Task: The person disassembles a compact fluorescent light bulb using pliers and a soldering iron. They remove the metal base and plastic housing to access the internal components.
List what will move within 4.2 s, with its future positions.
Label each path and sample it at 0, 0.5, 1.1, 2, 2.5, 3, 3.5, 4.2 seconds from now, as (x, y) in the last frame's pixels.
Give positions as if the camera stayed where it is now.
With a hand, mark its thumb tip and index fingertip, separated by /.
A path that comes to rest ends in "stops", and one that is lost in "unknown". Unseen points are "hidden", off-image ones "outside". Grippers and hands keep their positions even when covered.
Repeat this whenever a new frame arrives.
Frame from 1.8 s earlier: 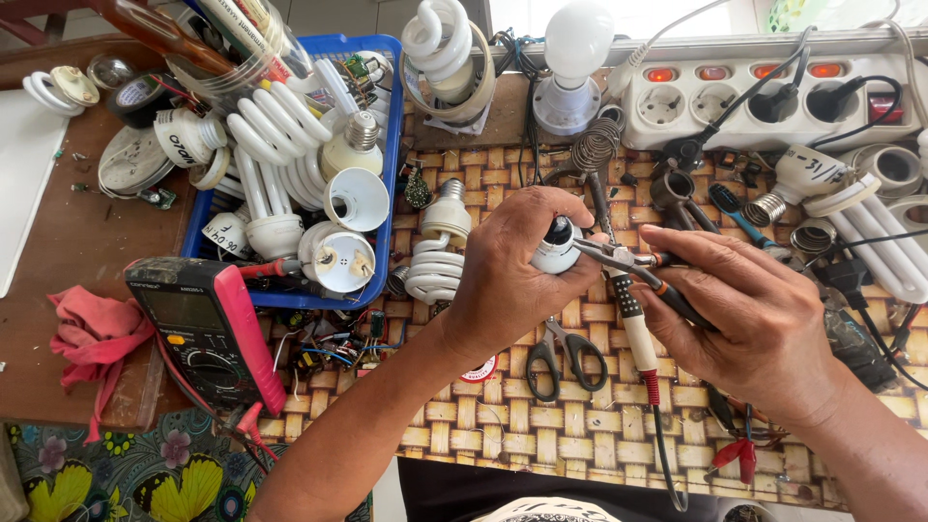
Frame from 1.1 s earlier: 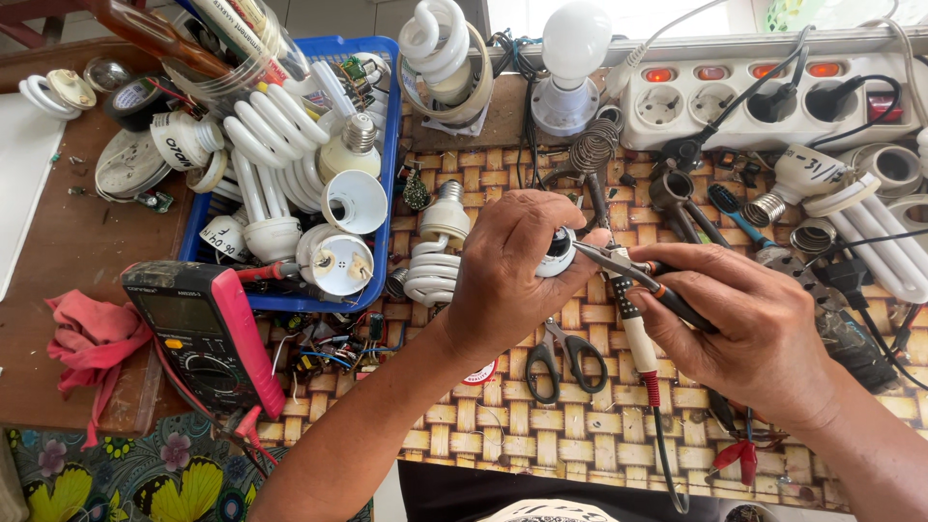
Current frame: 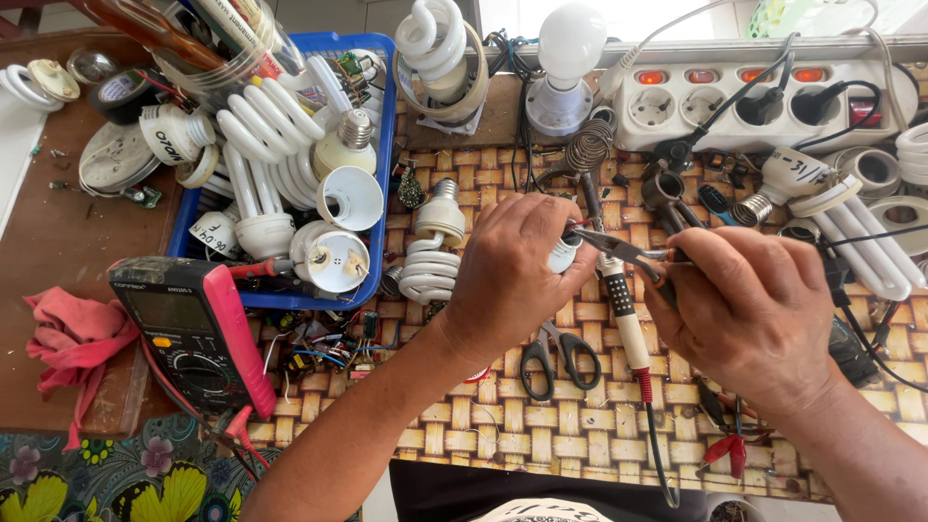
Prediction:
white U-tube compact fluorescent bulb: (563, 251) (520, 231) (567, 266) (630, 298) (651, 295) (677, 316) (647, 272) (633, 212)
black-handled needle-nose pliers: (638, 258) (683, 230) (684, 270) (735, 227) (684, 232) stops
flat metal blade tool with dark wrapped handle: (845, 345) (845, 345) (845, 345) hidden hidden (832, 316) (924, 315) (796, 191)
left hand: (588, 241)/(572, 224) (534, 205)/(543, 182) (603, 249)/(584, 230) (640, 292)/(634, 258) (656, 302)/(646, 259) (677, 335)/(670, 284) (630, 275)/(619, 231) (570, 232)/(573, 203)
right hand: (636, 275)/(673, 272) (673, 247)/(712, 266) (646, 292)/(687, 323) (721, 240)/(741, 239) (768, 299)/(789, 270) (780, 311)/(793, 260) (853, 290)/(860, 231) (704, 186)/(717, 145)

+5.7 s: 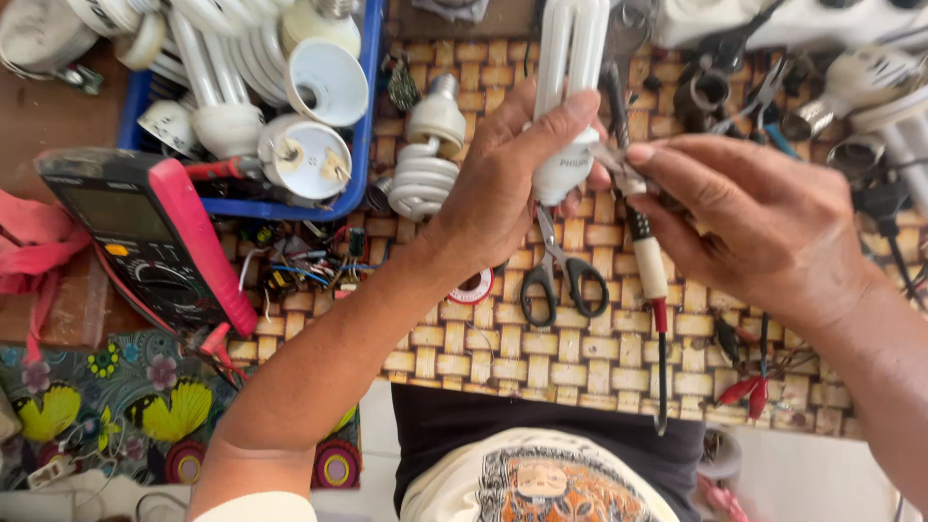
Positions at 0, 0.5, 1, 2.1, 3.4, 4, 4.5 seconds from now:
white U-tube compact fluorescent bulb: (568, 99) (572, 122) (569, 111) (586, 99) (599, 85) (565, 55) (569, 64)
flat metal blade tool with dark wrapped handle: (645, 184) (636, 188) (630, 188) (606, 200) (642, 184) (628, 176) (626, 181)
left hand: (586, 107)/(592, 115) (547, 86)/(595, 115) (573, 88)/(575, 106) (570, 117)/(559, 128) (587, 173)/(591, 91) (599, 144)/(571, 88) (599, 150)/(575, 96)
right hand: (633, 196)/(639, 151) (652, 198)/(638, 161) (649, 198)/(636, 163) (625, 223)/(616, 183) (652, 197)/(644, 160) (637, 209)/(636, 152) (638, 213)/(633, 159)

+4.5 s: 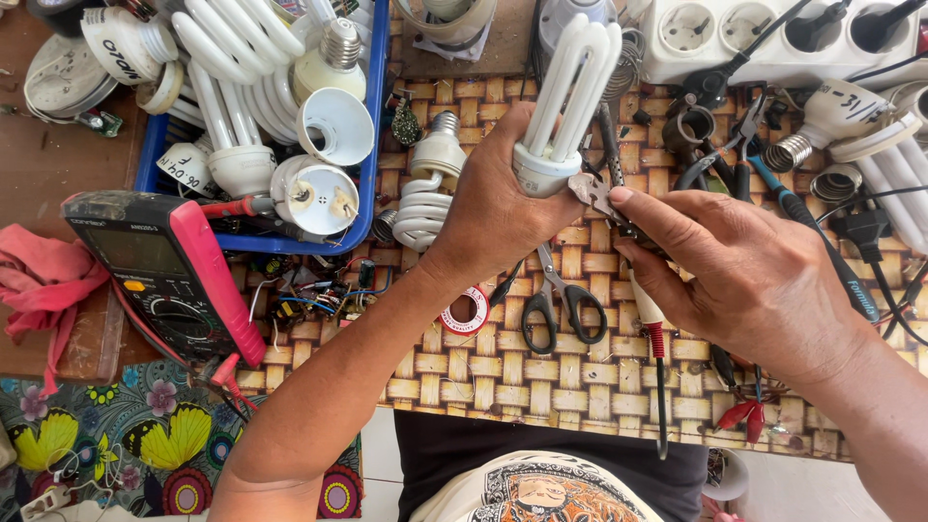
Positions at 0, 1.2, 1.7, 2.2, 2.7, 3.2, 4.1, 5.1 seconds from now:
white U-tube compact fluorescent bulb: (564, 109) (594, 139) (592, 111) (564, 114) (566, 112) (575, 119) (594, 137) (568, 116)
flat metal blade tool with dark wrapped handle: (621, 216) (617, 237) (640, 212) (638, 219) (637, 222) (627, 223) (611, 230) (637, 215)
left hand: (594, 187)/(570, 137) (572, 194)/(553, 138) (582, 184)/(561, 115) (598, 188)/(546, 134) (597, 182)/(560, 128) (580, 183)/(553, 120) (561, 193)/(554, 129) (594, 200)/(550, 137)
right hand: (632, 245)/(626, 196) (619, 269)/(608, 214) (633, 230)/(636, 187) (633, 233)/(645, 196) (629, 241)/(650, 205) (621, 250)/(632, 199) (607, 264)/(612, 220) (630, 225)/(638, 186)

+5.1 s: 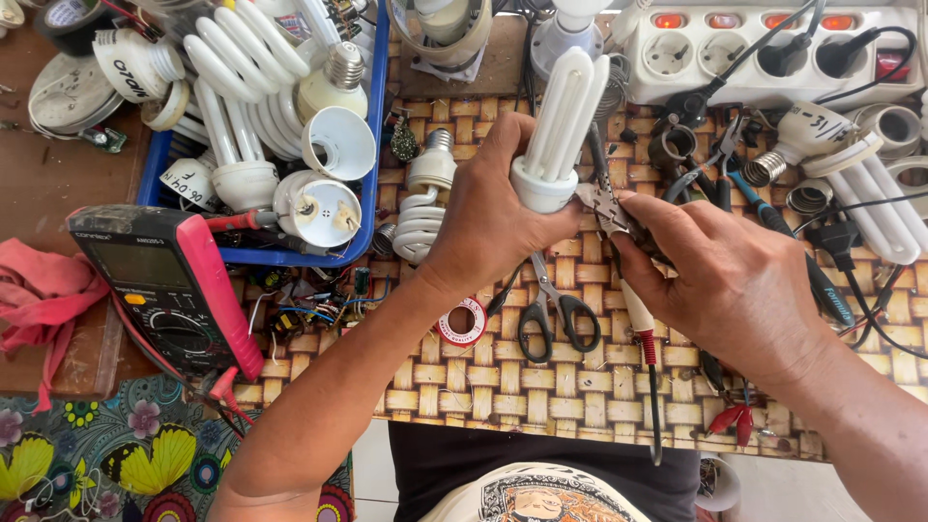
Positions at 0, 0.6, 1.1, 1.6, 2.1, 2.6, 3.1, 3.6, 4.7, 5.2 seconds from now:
white U-tube compact fluorescent bulb: (558, 133) (558, 133) (560, 136) (572, 147) (579, 161) (580, 160) (560, 133) (549, 132) (563, 151) (576, 161)
flat metal blade tool with dark wrapped handle: (625, 226) (619, 230) (614, 232) (600, 236) (601, 242) (613, 250) (626, 225) (615, 233) (591, 239) (607, 253)
left hand: (583, 212)/(542, 152) (588, 208)/(558, 155) (583, 202)/(553, 157) (564, 202)/(547, 156) (544, 213)/(547, 155) (554, 215)/(552, 159) (592, 208)/(548, 150) (589, 197)/(545, 156) (549, 198)/(531, 160) (552, 207)/(544, 162)
right hand: (619, 235)/(625, 198) (613, 247)/(621, 206) (610, 248)/(620, 210) (604, 259)/(607, 216) (604, 266)/(604, 232) (613, 269)/(608, 233) (618, 241)/(626, 200) (606, 257)/(614, 207) (590, 266)/(592, 221) (601, 275)/(597, 230)

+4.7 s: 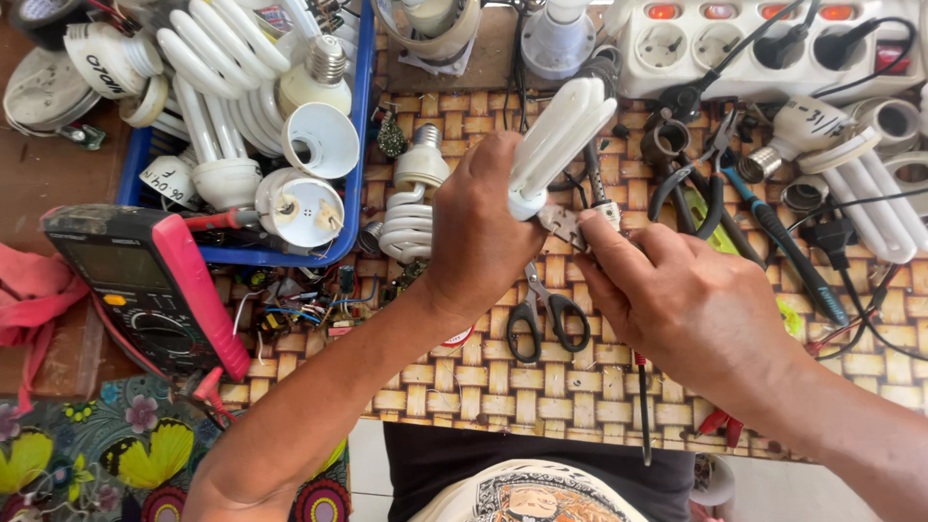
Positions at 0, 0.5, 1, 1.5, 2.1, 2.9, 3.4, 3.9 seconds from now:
white U-tube compact fluorescent bulb: (555, 148) (568, 158) (568, 155) (548, 131) (548, 137) (550, 137) (562, 141) (567, 149)
flat metal blade tool with dark wrapped handle: (583, 238) (599, 253) (602, 250) (617, 222) (612, 230) (601, 238) (586, 233) (585, 234)
left hand: (541, 195)/(522, 157) (544, 205)/(535, 159) (549, 205)/(534, 160) (577, 207)/(535, 157) (574, 210)/(548, 152) (573, 204)/(540, 161) (552, 196)/(531, 152) (549, 192)/(532, 149)
right hand: (582, 266)/(584, 220) (593, 275)/(589, 228) (595, 275)/(591, 228) (610, 242)/(616, 196) (607, 253)/(614, 205) (600, 258)/(606, 213) (592, 255)/(596, 211) (589, 262)/(590, 220)

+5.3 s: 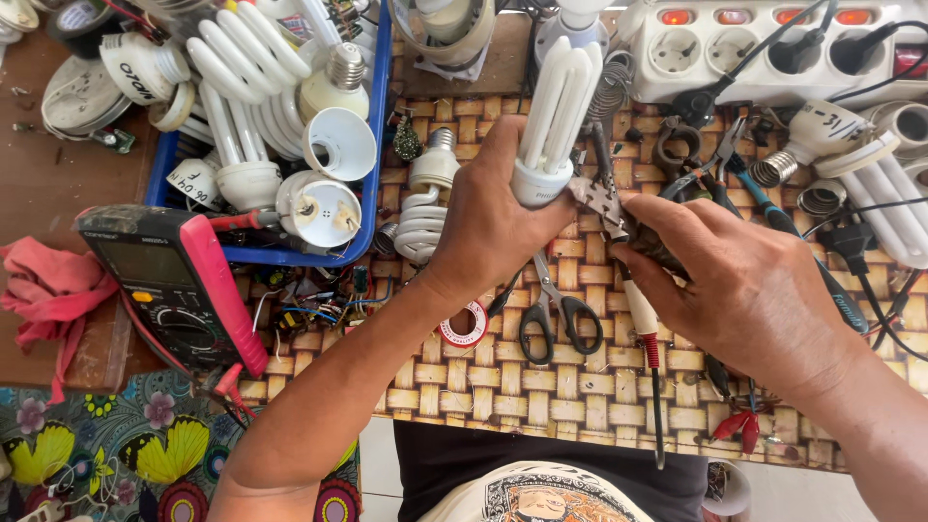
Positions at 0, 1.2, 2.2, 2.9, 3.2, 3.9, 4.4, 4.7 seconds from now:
white U-tube compact fluorescent bulb: (555, 125) (555, 142) (574, 159) (574, 154) (562, 128) (565, 136) (553, 160) (558, 159)
flat metal blade tool with dark wrapped handle: (625, 226) (604, 240) (608, 251) (621, 254) (628, 229) (609, 246) stops
left hand: (580, 196)/(544, 144) (566, 202)/(542, 155) (552, 203)/(540, 156) (553, 209)/(538, 158) (565, 204)/(545, 129) (575, 191)/(540, 149) (568, 187)/(534, 144) (554, 186)/(534, 135)
right hand: (621, 260)/(626, 199) (603, 267)/(613, 217) (598, 277)/(603, 233) (607, 274)/(610, 237) (615, 249)/(622, 202) (590, 267)/(604, 217) (601, 254)/(609, 213) (601, 252)/(607, 215)

